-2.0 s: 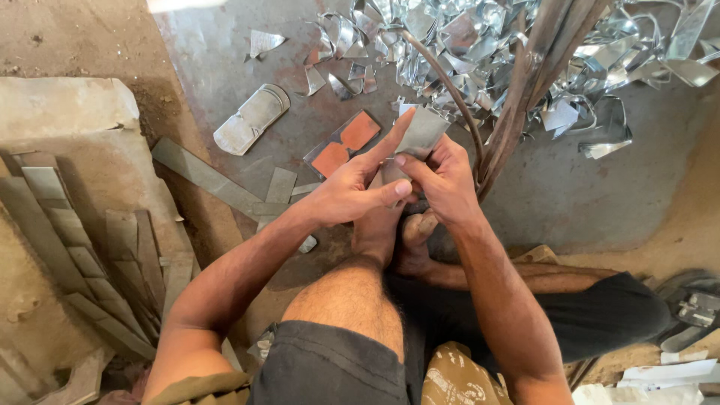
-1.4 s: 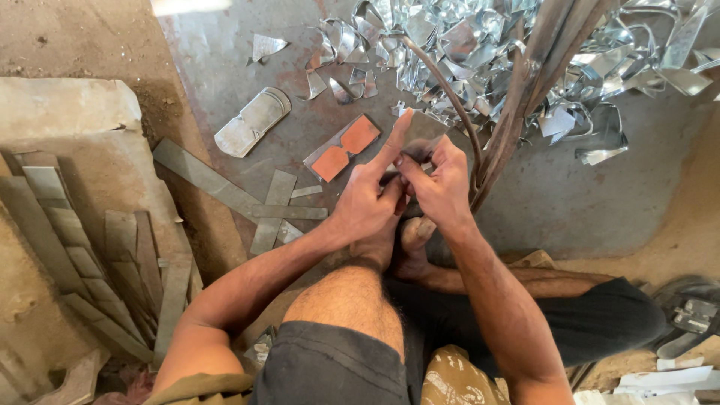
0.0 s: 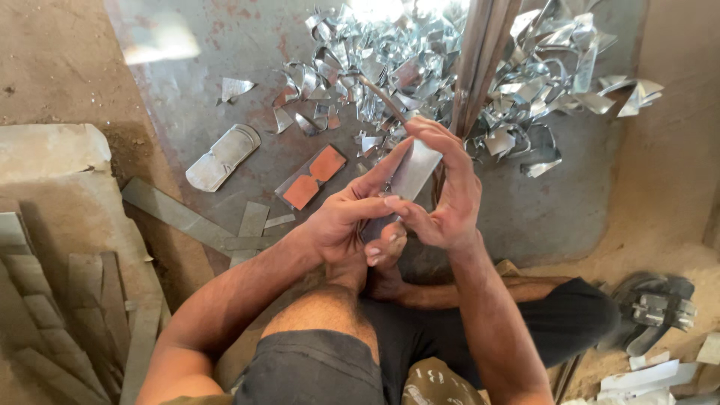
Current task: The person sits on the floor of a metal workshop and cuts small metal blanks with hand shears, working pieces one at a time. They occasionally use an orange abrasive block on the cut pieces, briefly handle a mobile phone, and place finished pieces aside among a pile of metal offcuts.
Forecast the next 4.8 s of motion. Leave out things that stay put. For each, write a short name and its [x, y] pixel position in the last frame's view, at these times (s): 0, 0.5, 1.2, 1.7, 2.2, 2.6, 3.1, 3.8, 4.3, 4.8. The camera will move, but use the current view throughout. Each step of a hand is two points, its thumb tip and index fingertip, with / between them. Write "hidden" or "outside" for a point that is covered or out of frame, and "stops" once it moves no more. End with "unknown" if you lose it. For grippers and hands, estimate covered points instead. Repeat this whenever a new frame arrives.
silver sheet-metal blank: [405, 186] [427, 64] [435, 77] [438, 71] [438, 70] [438, 70] [436, 67] [437, 61] stops
long iron hand shears: [470, 79] [466, 115] [465, 118] [468, 114] [468, 109] [469, 110] [468, 111] [464, 118] stops
left hand: [393, 201]/[410, 140] [425, 91]/[427, 16] [431, 102]/[439, 29] [435, 98]/[442, 24] [432, 94]/[449, 19] [427, 96]/[450, 23] [426, 90]/[452, 22] [426, 118]/[402, 16] [411, 66]/[409, 61] [414, 51]/[410, 44]
right hand: [399, 208]/[440, 139] [422, 285]/[425, 267] [426, 274]/[417, 259] [425, 267]/[419, 244] [422, 262]/[423, 233] [418, 262]/[424, 231] [425, 259]/[415, 238] [423, 254]/[415, 237] [422, 261]/[414, 243] [421, 260]/[415, 240]

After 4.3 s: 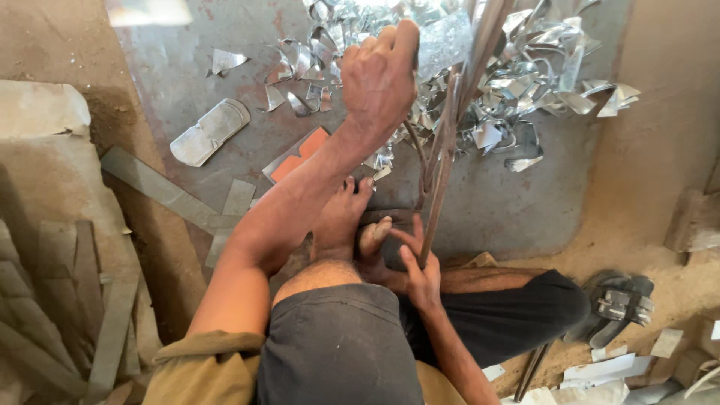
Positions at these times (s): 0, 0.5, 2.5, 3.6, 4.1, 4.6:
silver sheet-metal blank: [434, 47] [435, 45] [433, 43] [385, 213] [397, 161] [392, 130]
left hand: [407, 51]/[405, 45] [411, 36]/[408, 28] [421, 20]/[423, 10] [379, 192]/[375, 184] [372, 149]/[368, 102] [395, 150]/[381, 103]
right hand: [405, 248]/[398, 230] [404, 248]/[400, 228] [405, 229]/[429, 201] [423, 223]/[406, 226] [399, 204]/[396, 211] [381, 183]/[376, 169]

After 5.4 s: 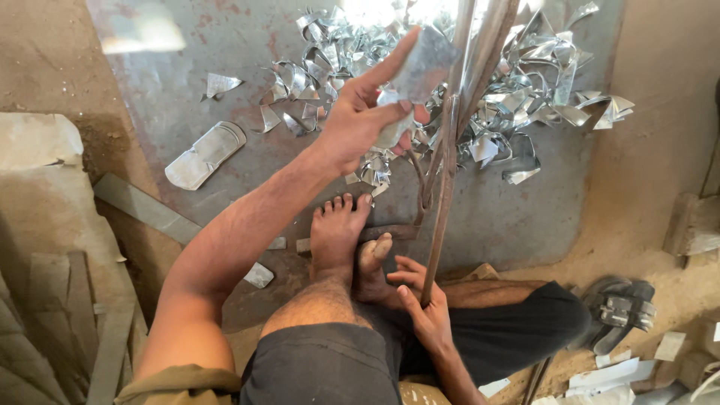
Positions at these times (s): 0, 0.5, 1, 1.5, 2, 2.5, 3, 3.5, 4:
silver sheet-metal blank: [414, 81] [425, 88] [426, 85] [427, 74] [431, 77] [434, 73] [429, 77] [426, 76] [435, 65]
left hand: [412, 109]/[413, 35] [420, 118]/[431, 42] [420, 114]/[434, 39] [423, 104]/[440, 29] [427, 105]/[445, 27] [418, 105]/[445, 32] [415, 100]/[452, 26] [401, 102]/[455, 36] [425, 109]/[405, 34]
right hand: [400, 292]/[397, 277] [405, 289]/[397, 270] [400, 267]/[406, 237] [406, 256]/[403, 235] [406, 256]/[411, 230] [410, 255]/[400, 239] [406, 262]/[397, 244] [407, 260]/[399, 241] [408, 256]/[399, 238]

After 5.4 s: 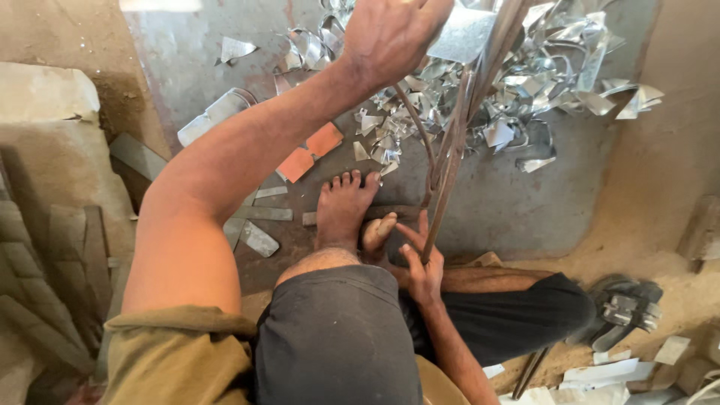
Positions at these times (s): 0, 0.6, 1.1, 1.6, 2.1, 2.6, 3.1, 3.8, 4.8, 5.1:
silver sheet-metal blank: [454, 34] hidden hidden [456, 39] [228, 104] [227, 107] [215, 123] stops
long iron hand shears: [466, 104] [466, 104] [465, 109] [468, 106] [453, 116] [456, 115] [455, 117] stops
orange notched template with metal blanks: [309, 152] [309, 152] [309, 152] [309, 152] [309, 152] [309, 152] [305, 142] [300, 140] [365, 185] [370, 190]
right hand: [408, 247]/[403, 226] [409, 240]/[405, 220] [409, 237]/[421, 206] [410, 225]/[444, 195] [409, 228]/[452, 204] [410, 226]/[440, 202] [407, 228]/[430, 206] [417, 229]/[454, 209] [336, 236]/[384, 165] [341, 238]/[393, 170]

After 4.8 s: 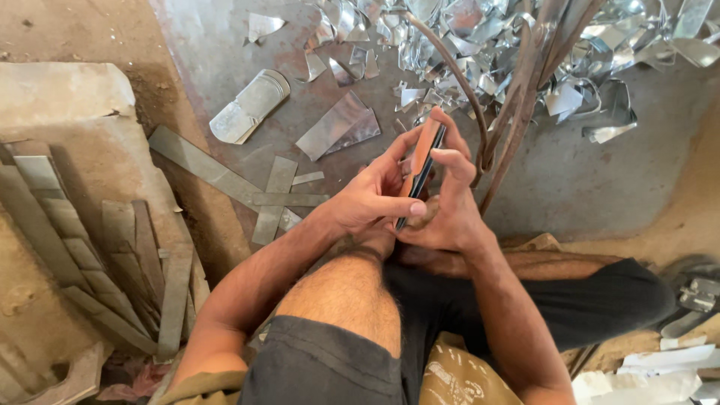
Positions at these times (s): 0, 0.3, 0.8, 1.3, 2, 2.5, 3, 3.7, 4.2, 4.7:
orange notched template with metal blanks: [420, 169] [424, 174] [351, 130] [336, 122] [417, 174] [425, 177] [432, 183] [437, 186] [474, 159] [462, 176]
left hand: [418, 211]/[430, 127] [423, 217]/[439, 134] [373, 158]/[352, 115] [342, 137]/[327, 113] [426, 206]/[444, 136] [432, 206]/[446, 138] [421, 222]/[448, 143] [428, 226]/[452, 140] [441, 206]/[482, 107] [445, 181]/[474, 137]
right hand: [381, 224]/[438, 143] [387, 225]/[450, 149] [382, 202]/[445, 126] [402, 184]/[423, 147] [386, 228]/[436, 144] [390, 237]/[454, 145] [398, 236]/[450, 162] [399, 231]/[465, 167] [462, 162]/[463, 154] [468, 175]/[468, 162]

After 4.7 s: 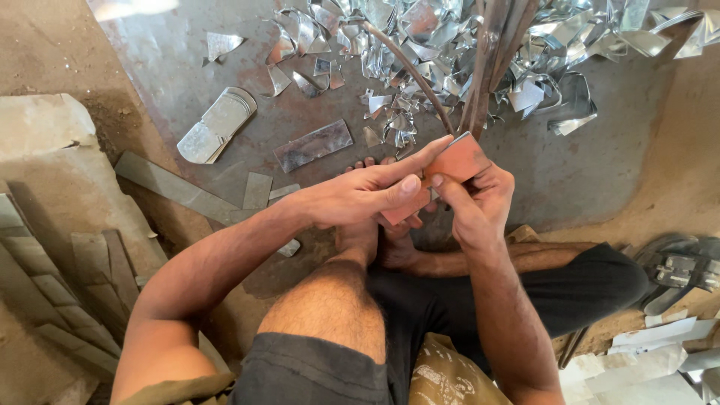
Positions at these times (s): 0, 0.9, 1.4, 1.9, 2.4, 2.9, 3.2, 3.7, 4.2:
long iron hand shears: [484, 70] [484, 70] [486, 65] [485, 75] [485, 76] [482, 81] [482, 85] [481, 81] [484, 61]
orange notched template with metal blanks: [433, 178] [452, 184] outside outside outside outside outside outside outside
left hand: [415, 185]/[441, 139] [433, 209]/[466, 146] outside outside/[492, 3] outside/[494, 1] outside outside [485, 5]/outside outside
right hand: [440, 176]/[439, 164] [493, 209]/[478, 126] [426, 247]/[446, 211] [425, 240]/[426, 216] [439, 233]/[435, 204] [432, 226]/[452, 188] [436, 217]/[460, 180] [430, 226]/[424, 220] [445, 240]/[482, 200]

